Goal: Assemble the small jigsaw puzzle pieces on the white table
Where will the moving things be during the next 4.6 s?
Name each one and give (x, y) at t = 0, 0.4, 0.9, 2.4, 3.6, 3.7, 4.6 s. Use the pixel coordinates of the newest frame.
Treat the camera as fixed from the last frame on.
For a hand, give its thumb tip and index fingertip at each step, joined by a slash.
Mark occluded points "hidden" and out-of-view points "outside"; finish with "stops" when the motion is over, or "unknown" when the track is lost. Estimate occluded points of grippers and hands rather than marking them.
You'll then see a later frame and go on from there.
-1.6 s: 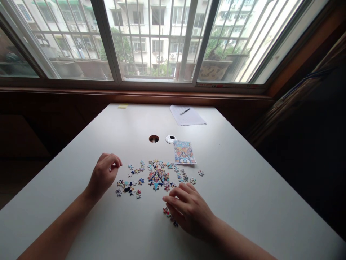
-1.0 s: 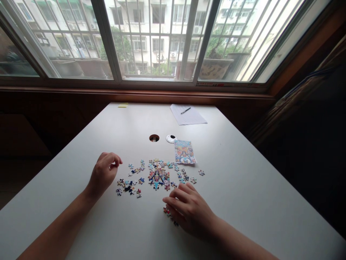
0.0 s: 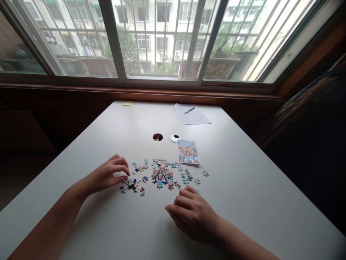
black, white and orange puzzle piece: (135, 189) (135, 189) (135, 189) (149, 189) hidden hidden hidden
pink and pale blue puzzle fragment: (143, 191) (143, 191) (143, 191) (153, 202) (156, 203) stops
left hand: (127, 177)/(128, 178) (128, 185)/(133, 185) (128, 187)/(138, 187) (147, 188)/(149, 185) (153, 186)/(153, 183) stops
right hand: (173, 213)/(167, 212) (173, 213)/(167, 212) (172, 213)/(168, 213) (163, 226)/(154, 211) (165, 222)/(158, 215) stops

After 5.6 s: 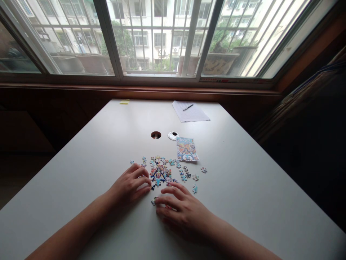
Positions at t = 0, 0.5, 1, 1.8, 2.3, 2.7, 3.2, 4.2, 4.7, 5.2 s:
left hand: (150, 186)/(151, 186) (150, 185)/(151, 186) (149, 186)/(149, 188) (149, 190)/(150, 187) (145, 190)/(154, 190) (150, 195)/(149, 189) (146, 192)/(153, 190) (139, 178)/(145, 178) (120, 165)/(122, 171) (117, 163)/(119, 169)
right hand: (164, 217)/(157, 213) (165, 216)/(157, 212) (165, 215)/(157, 212) (165, 215)/(157, 212) (165, 215)/(158, 213) (166, 215)/(157, 212) (166, 215)/(157, 212) (174, 209)/(163, 207) (196, 179)/(188, 176) (214, 158)/(209, 155)

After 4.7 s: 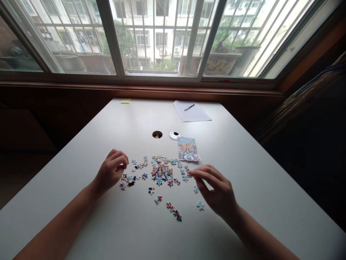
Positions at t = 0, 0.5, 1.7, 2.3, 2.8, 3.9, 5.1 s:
dark patterned puzzle piece: (177, 182) (177, 182) (176, 184) (176, 190) (175, 192) (175, 192) (170, 193)
left hand: (121, 164)/(124, 170) (119, 162)/(121, 168) (136, 174)/(142, 179) (140, 191)/(155, 191) (140, 192)/(155, 194) (140, 197)/(154, 199) (157, 196)/(165, 191)
right hand: (197, 179)/(190, 175) (216, 159)/(211, 155) (180, 187)/(175, 184) (181, 189)/(173, 187) (179, 191)/(178, 190) (178, 192)/(178, 191) (174, 193)/(175, 192)

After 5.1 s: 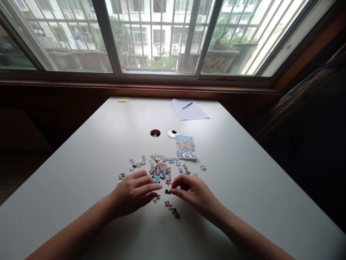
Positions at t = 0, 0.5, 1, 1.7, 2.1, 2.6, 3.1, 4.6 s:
dark patterned puzzle piece: (168, 191) (160, 190) (152, 180) stops
left hand: (155, 194)/(163, 189) (155, 193)/(159, 189) (149, 183)/(152, 180) (150, 182)/(152, 179) (148, 182)/(151, 178) (142, 177)/(149, 175) (133, 165)/(139, 162) (130, 174)/(132, 173)
right hand: (172, 191)/(173, 190) (168, 189)/(168, 190) (171, 189)/(171, 190) (171, 193)/(171, 193) (171, 192)/(172, 193) (192, 172)/(188, 168) (208, 157)/(205, 155) (200, 168)/(197, 169)

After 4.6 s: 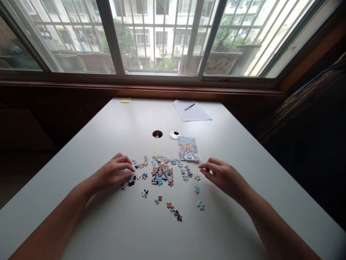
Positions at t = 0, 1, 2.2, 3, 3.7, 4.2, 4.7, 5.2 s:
left hand: (132, 175)/(135, 174) (136, 177)/(138, 177) (134, 176)/(139, 175) (136, 175)/(137, 177) (136, 176)/(135, 178) (136, 176)/(137, 178) stops
right hand: (203, 170)/(200, 170) (200, 173)/(196, 174) (200, 174)/(196, 175) stops

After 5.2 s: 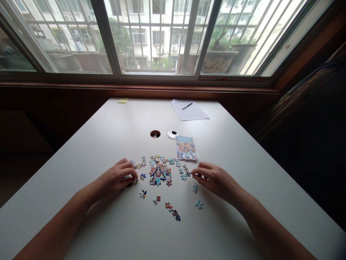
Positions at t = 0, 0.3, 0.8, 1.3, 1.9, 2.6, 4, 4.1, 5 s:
blue and white puzzle piece: (135, 179) (135, 179) (138, 174) (145, 172) (167, 187) (166, 190) (165, 181) stops
left hand: (134, 178)/(137, 180) (135, 178)/(137, 181) (136, 174)/(138, 175) (143, 173)/(142, 172) (166, 188)/(163, 186) (161, 182)/(159, 182) (153, 181)/(158, 180) (153, 183)/(159, 183) (154, 186)/(163, 184)
right hand: (196, 175)/(191, 176) (195, 175)/(191, 176) (195, 175)/(191, 176) (190, 179)/(187, 181) (175, 194)/(169, 185) (173, 192)/(171, 192) (169, 183)/(168, 181) stops

